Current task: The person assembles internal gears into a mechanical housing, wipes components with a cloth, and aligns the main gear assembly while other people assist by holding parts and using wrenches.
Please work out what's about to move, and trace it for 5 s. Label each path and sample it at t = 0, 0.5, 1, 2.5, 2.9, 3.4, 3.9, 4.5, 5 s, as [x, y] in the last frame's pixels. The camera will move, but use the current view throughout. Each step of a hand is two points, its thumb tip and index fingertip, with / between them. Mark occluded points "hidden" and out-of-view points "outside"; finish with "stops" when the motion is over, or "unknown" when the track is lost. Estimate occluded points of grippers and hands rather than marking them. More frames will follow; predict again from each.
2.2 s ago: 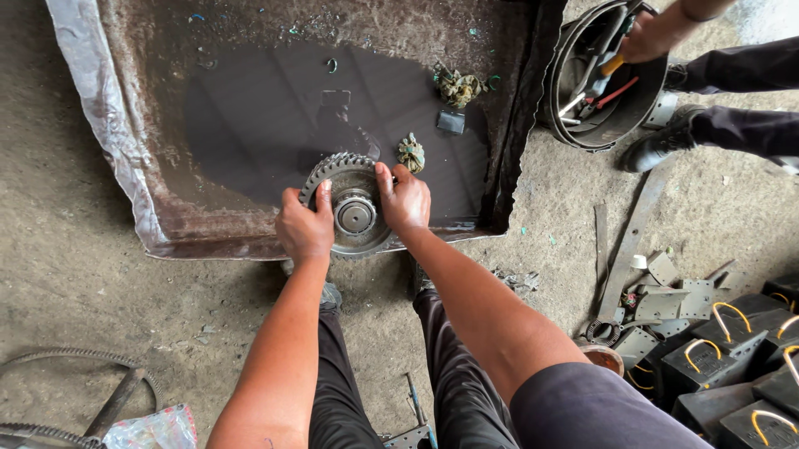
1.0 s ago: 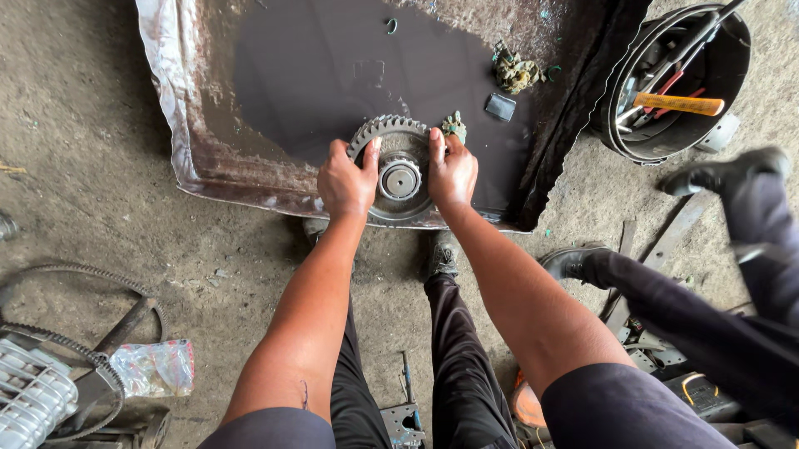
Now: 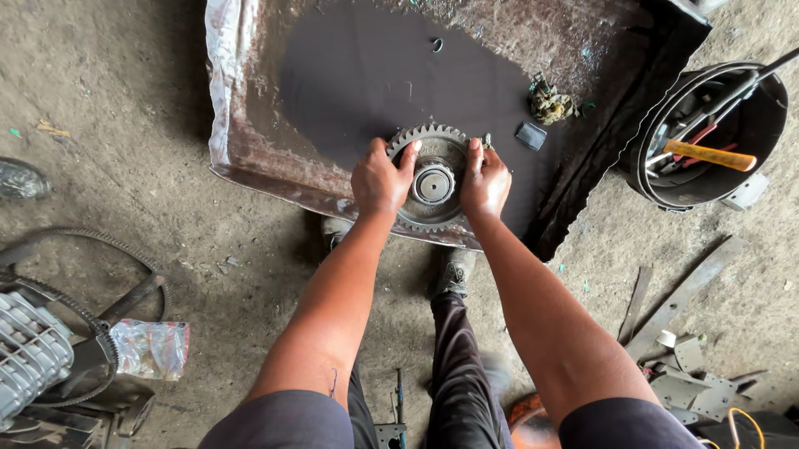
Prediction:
left hand: [416, 141]/[388, 153] [416, 141]/[386, 154] [418, 142]/[387, 153] [399, 136]/[390, 155] [401, 136]/[391, 155] [399, 138]/[390, 155] [400, 138]/[390, 154] [409, 139]/[384, 154] [410, 161]/[386, 165]
right hand: [473, 136]/[474, 164] [473, 135]/[472, 162] [473, 136]/[473, 163] [472, 137]/[476, 166] [471, 138]/[476, 166] [469, 139]/[473, 167] [473, 139]/[473, 159] [471, 140]/[468, 161] [478, 166]/[462, 168]

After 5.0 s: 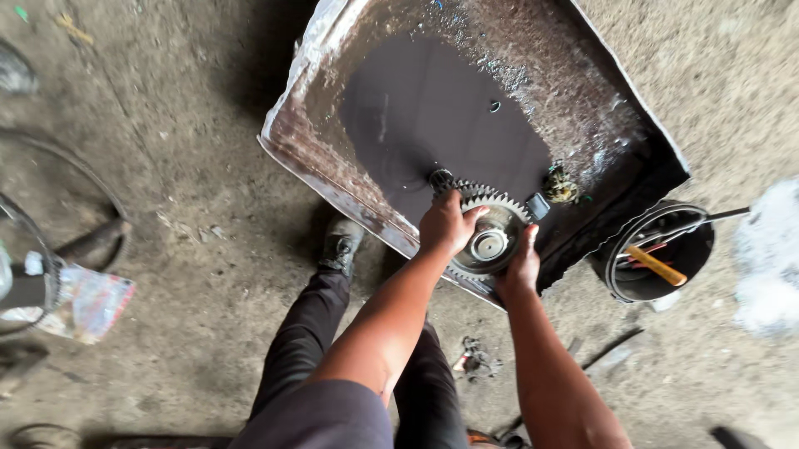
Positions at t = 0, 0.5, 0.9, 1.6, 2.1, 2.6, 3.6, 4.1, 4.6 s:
large steel gear with geared shaft: [484, 234] [466, 260] outside hidden hidden hidden outside outside outside
left hand: [487, 207]/[459, 201] [457, 248]/[441, 245] outside unknown
right hand: [537, 229]/[511, 223] [510, 247]/[490, 244] [606, 432]/[591, 398] unknown

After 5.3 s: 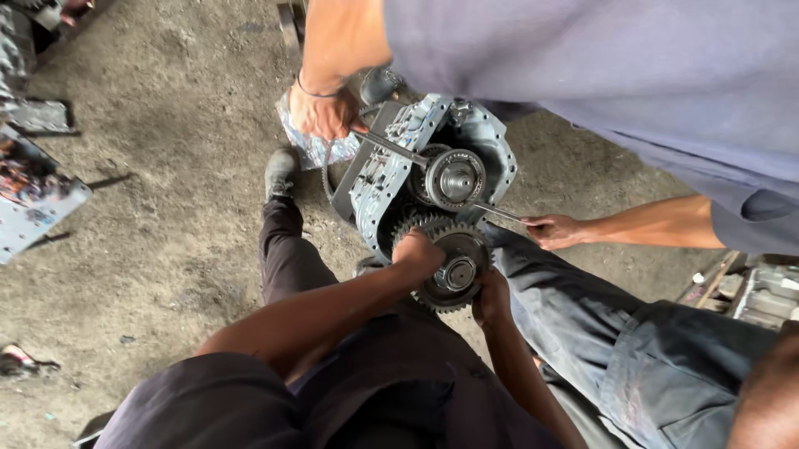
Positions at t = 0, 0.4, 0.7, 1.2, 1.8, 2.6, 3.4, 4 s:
large steel gear with geared shaft: [449, 263] [450, 253] [451, 252] [449, 262] [446, 261] [437, 244] [434, 245] [421, 240]
left hand: [434, 249]/[420, 238] [439, 238]/[424, 225] [437, 240]/[425, 227] [433, 247]/[419, 235] [425, 252]/[412, 239] [410, 238]/[404, 229] [406, 240]/[402, 229] [379, 253]/[362, 210]
right hand: [480, 278]/[477, 266] [487, 251]/[475, 243] [492, 250]/[480, 247] [490, 252]/[482, 252] [482, 256]/[482, 264] [470, 239]/[465, 239] [467, 239]/[462, 240] [476, 239]/[492, 240]

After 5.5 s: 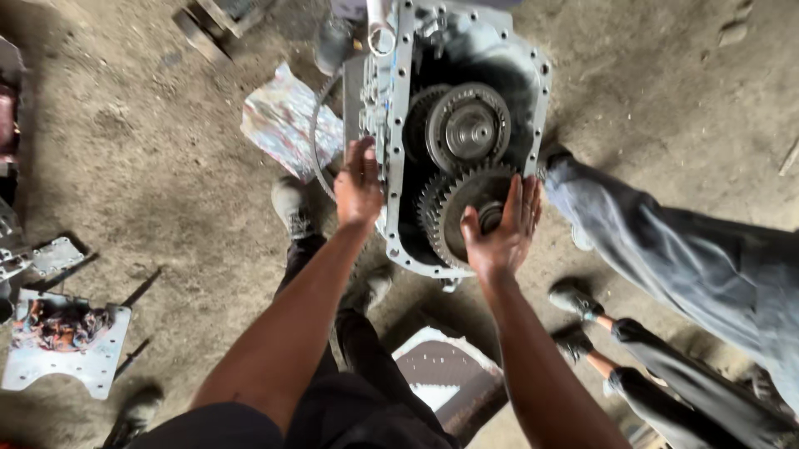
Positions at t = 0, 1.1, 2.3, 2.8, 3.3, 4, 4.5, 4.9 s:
large steel gear with geared shaft: [479, 217] [442, 210] [463, 208] [459, 206] [460, 208] [461, 206] [463, 200] [468, 194]
left hand: [367, 148]/[368, 138] [369, 140]/[364, 128] [385, 131]/[383, 120] [384, 131]/[382, 122] [384, 87]/[377, 43] [417, 37]/[422, 25] [427, 36]/[429, 19] [420, 42]/[422, 23]
right hand: [464, 202]/[518, 171] [430, 208]/[483, 169] [449, 195]/[508, 188] [449, 196]/[504, 181] [447, 194]/[510, 193] [447, 193]/[510, 190] [448, 192]/[512, 186] [459, 187]/[508, 189]

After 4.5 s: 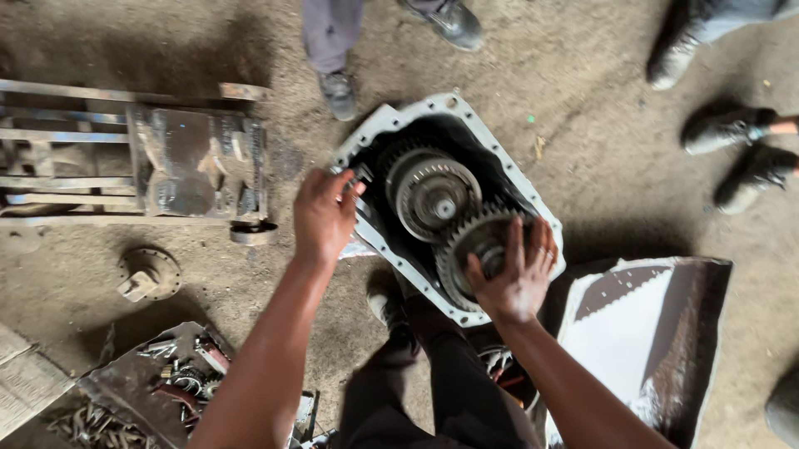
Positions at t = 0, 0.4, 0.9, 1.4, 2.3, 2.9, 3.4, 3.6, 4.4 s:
large steel gear with geared shaft: [487, 258] [488, 252] [491, 240] [489, 240] [487, 250] [515, 267] [514, 272] [513, 269] [490, 268]
left hand: [359, 185]/[350, 176] [359, 185]/[349, 174] [355, 187]/[353, 164] [354, 190]/[353, 166] [397, 200]/[402, 174] [521, 292]/[536, 244] [531, 293]/[539, 249] [493, 272]/[502, 248] [384, 275]/[365, 260]
right hand: [472, 257]/[517, 214] [476, 250]/[518, 214] [476, 244]/[518, 210] [476, 246]/[516, 212] [479, 250]/[520, 217] [506, 307]/[580, 301] [530, 324]/[573, 316] [506, 292]/[544, 267] [472, 265]/[480, 257]

